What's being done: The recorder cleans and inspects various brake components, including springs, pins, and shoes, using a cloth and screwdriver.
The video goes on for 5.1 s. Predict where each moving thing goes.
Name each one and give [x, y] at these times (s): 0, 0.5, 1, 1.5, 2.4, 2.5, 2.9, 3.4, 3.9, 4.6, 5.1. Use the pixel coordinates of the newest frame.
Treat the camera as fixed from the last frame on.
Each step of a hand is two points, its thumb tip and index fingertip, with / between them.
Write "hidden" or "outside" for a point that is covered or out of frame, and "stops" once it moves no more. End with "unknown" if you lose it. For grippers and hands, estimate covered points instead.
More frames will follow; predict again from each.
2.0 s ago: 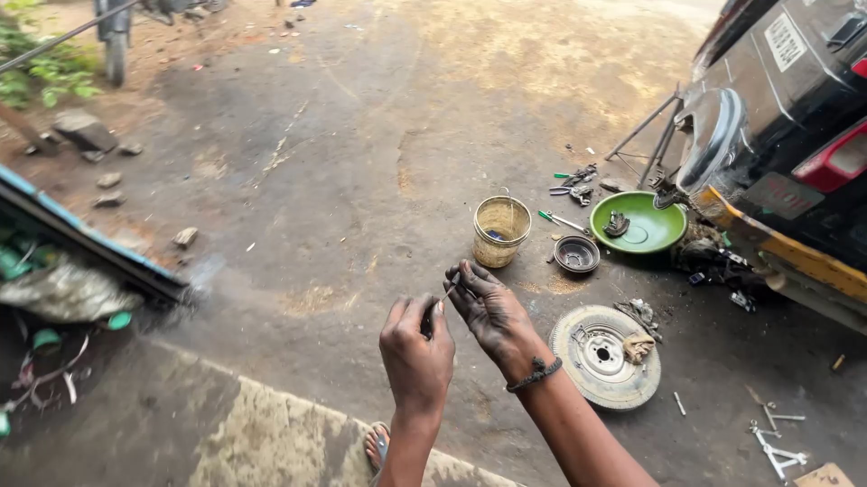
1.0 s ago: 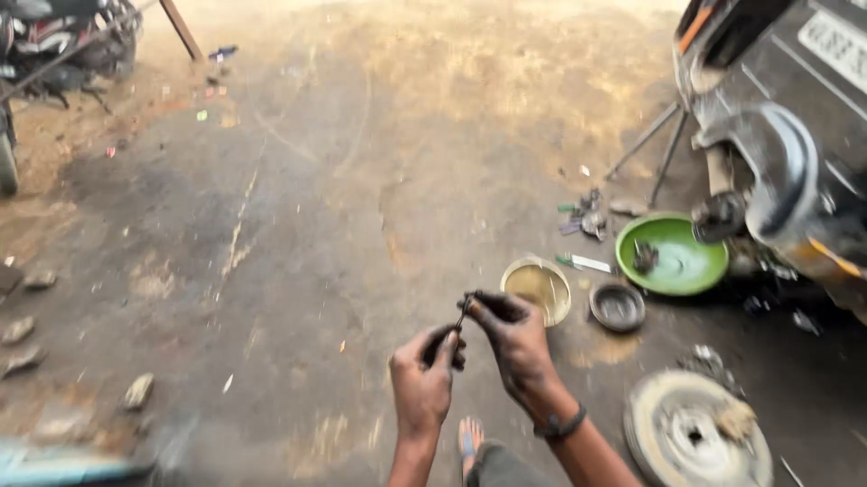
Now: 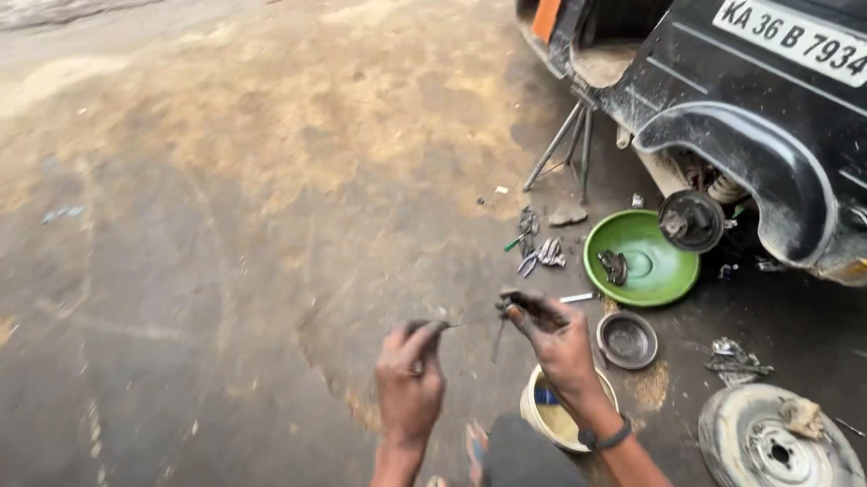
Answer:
thin hooked wire spring: [501, 319] [481, 176] [493, 137] [490, 117] [530, 157] [534, 176] [546, 236] [554, 242] [556, 244] [551, 234] [563, 258]
thin straight metal pin: [454, 325] [461, 142] hidden hidden [515, 166] [518, 170] [529, 185] [541, 202] [552, 218] [551, 222] [550, 225]
left hand: [430, 335]/[434, 319] [440, 153]/[454, 137] [459, 103]/[475, 90] [462, 83]/[476, 73] [507, 161]/[512, 164] [505, 172]/[509, 176] [523, 206]/[527, 206] [537, 217]/[549, 215] [542, 216]/[550, 214] [544, 231]/[550, 232] [544, 221]/[548, 222]
right hand: [511, 314]/[508, 295] [484, 179]/[482, 176] [494, 139]/[493, 138] [492, 117]/[492, 117] [531, 164]/[531, 154] [552, 185]/[554, 177] [544, 239]/[546, 236] [553, 245]/[557, 243] [554, 248]/[557, 245] [552, 241]/[555, 233] [558, 260]/[562, 256]

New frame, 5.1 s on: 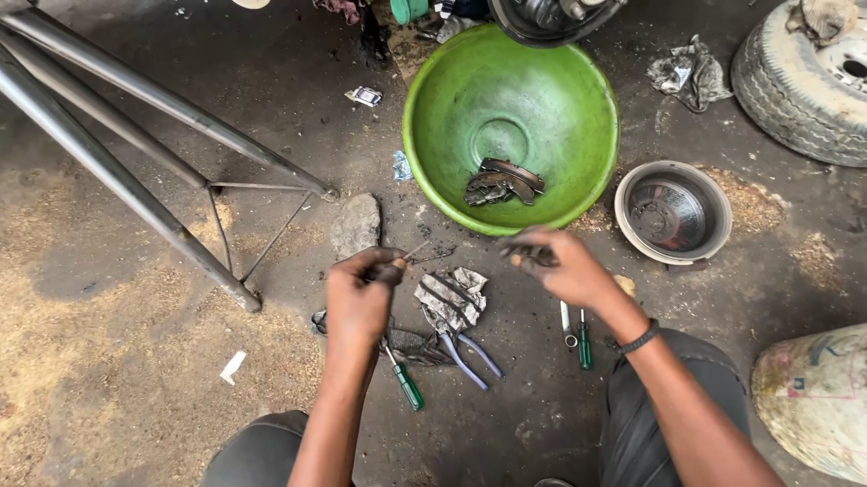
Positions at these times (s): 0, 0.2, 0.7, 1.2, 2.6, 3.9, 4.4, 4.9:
thin hooked wire spring: [507, 248] [487, 247] [496, 251] [485, 246] [478, 253] [478, 243] [478, 243] [502, 256]
thin straight metal pin: [415, 252] [445, 256] [450, 246] [460, 251] [459, 257] [468, 254] hidden hidden
left hand: [399, 266]/[404, 255] [427, 273]/[428, 261] [441, 265]/[444, 250] [444, 263]/[444, 253] [450, 262]/[450, 247] [463, 262]/[463, 250] [460, 260]/[463, 252] [388, 238]/[392, 230]
right hand: [511, 262]/[499, 248] [495, 258]/[485, 259] [527, 264]/[516, 243] [500, 260]/[501, 250] [517, 267]/[499, 250] [485, 258]/[480, 250] [483, 260]/[488, 247] [501, 271]/[506, 251]

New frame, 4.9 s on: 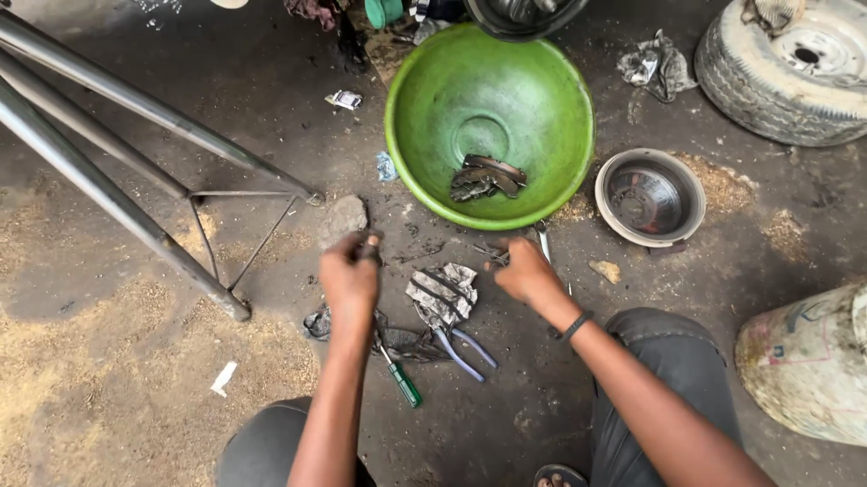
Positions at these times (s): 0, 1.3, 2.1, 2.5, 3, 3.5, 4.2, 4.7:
thin hooked wire spring: [488, 252] [450, 238] [447, 208] [445, 211] [451, 212] [449, 213] [493, 186] [477, 171]
thin straight metal pin: hidden hidden [426, 207] [439, 212] [443, 207] [443, 205] hidden hidden
left hand: [375, 236]/[378, 229] [435, 243]/[436, 237] [424, 223]/[422, 214] [433, 227]/[429, 213] [439, 223]/[434, 215] [443, 221]/[436, 214] [417, 266]/[427, 254] [350, 310]/[354, 302]
right hand: [487, 266]/[491, 247] [452, 243]/[455, 242] [463, 225]/[458, 225] [462, 223]/[460, 227] [467, 218]/[460, 223] [461, 219]/[457, 228] [503, 192]/[497, 185] [452, 202]/[456, 183]

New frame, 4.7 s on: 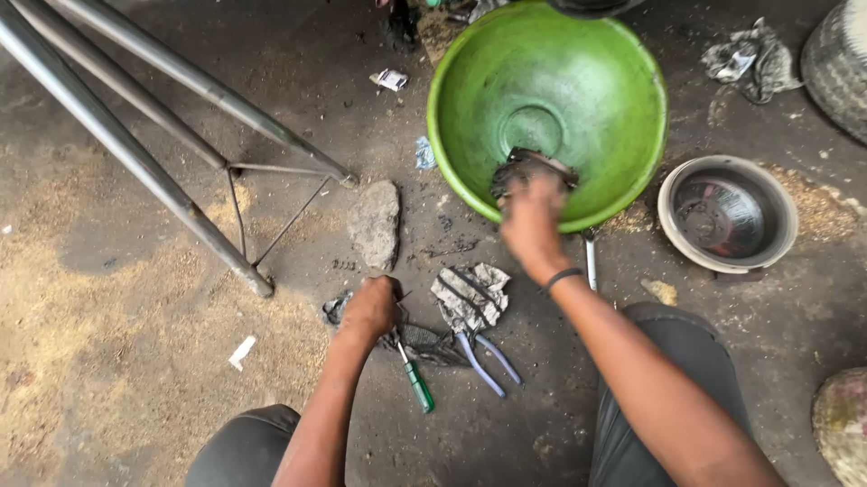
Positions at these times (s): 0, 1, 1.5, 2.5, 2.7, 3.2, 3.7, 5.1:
thin hooked wire spring: [538, 175] [507, 144] stops
grease-stained white cloth: [470, 295] [477, 280] [445, 285] [413, 269] [469, 279] [479, 286] [444, 264] [418, 293]
dark coiled brake spring: hidden hidden hidden hidden hidden [506, 238] [524, 234] hidden
left hand: [390, 304]/[395, 295] [454, 282]/[435, 256] [407, 259]/[417, 251] [457, 264]/[454, 258] [474, 267]/[467, 257] [483, 261]/[481, 257] [408, 246]/[408, 249] [414, 263]/[396, 245]
right hand: [509, 205]/[516, 186] [496, 267]/[497, 265] [531, 270]/[524, 254] [505, 279]/[519, 273] [513, 266]/[516, 249] [507, 247]/[503, 236] [521, 238]/[516, 229] [533, 241]/[523, 222]

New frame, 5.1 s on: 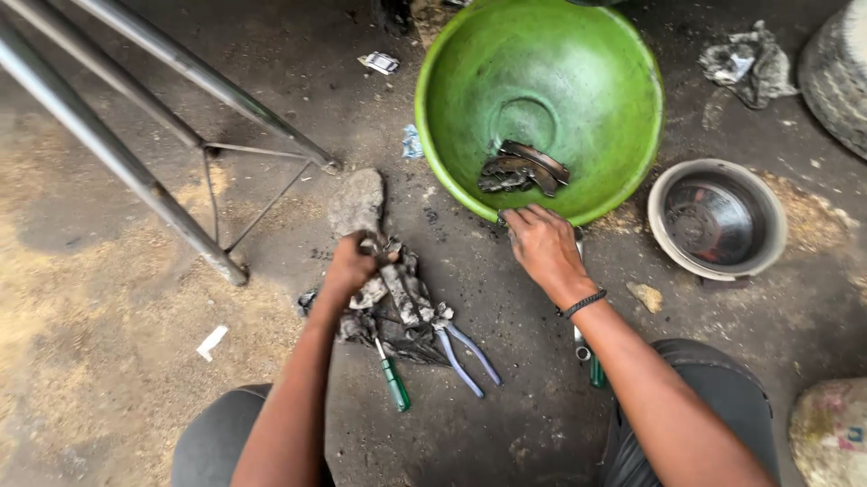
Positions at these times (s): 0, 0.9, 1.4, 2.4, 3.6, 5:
grease-stained white cloth: [397, 284] [353, 288] [419, 268] [425, 296] [408, 284] [452, 287]
dark coiled brake spring: hidden [404, 250] [419, 240] [421, 245] [426, 255] [448, 246]
left hand: [393, 252]/[374, 233] [327, 262]/[325, 261] [416, 262]/[413, 247] [420, 265]/[401, 260] [415, 264]/[411, 260] [457, 271]/[443, 246]
right hand: [517, 232]/[507, 213] [420, 224]/[413, 208] [416, 228]/[418, 206] [426, 243]/[427, 201] [446, 233]/[458, 179] [450, 245]/[451, 212]

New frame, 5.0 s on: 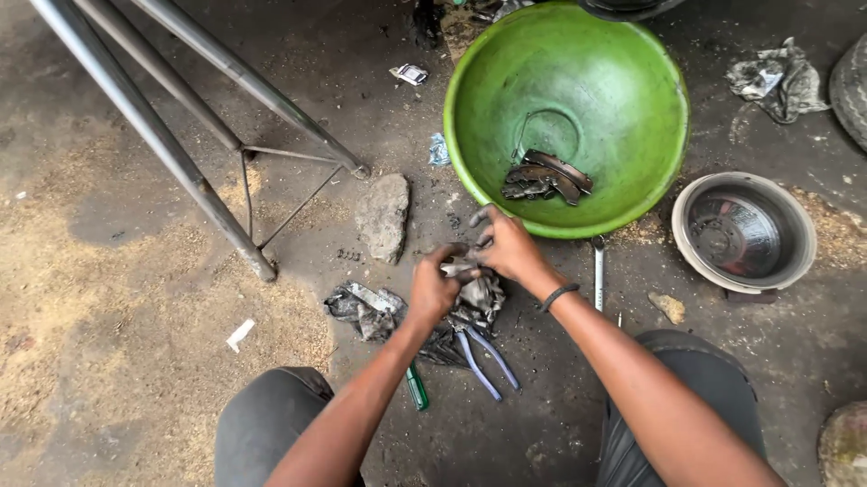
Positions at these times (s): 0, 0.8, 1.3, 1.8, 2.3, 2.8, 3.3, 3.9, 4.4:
grease-stained white cloth: [474, 294] [470, 288] [468, 292] [478, 295] [486, 288] [478, 279] [483, 274] [490, 266] [516, 272]
dark coiled brake spring: [471, 254] [506, 244] [527, 237] [491, 255] hidden hidden hidden hidden hidden
left hand: [479, 278]/[467, 253] [433, 290]/[440, 277] [451, 262]/[455, 257] [465, 280]/[473, 269] [481, 272]/[484, 260] [452, 261]/[468, 244] [472, 248]/[477, 242] [469, 267]/[482, 254] [489, 276]/[501, 252]
right hand: [473, 253]/[475, 221] [524, 240]/[518, 230] [519, 249]/[526, 243] [489, 267]/[503, 268] [484, 248]/[487, 252] [497, 264]/[487, 249] [494, 257]/[490, 243] [500, 247]/[492, 225] [526, 255]/[517, 236]

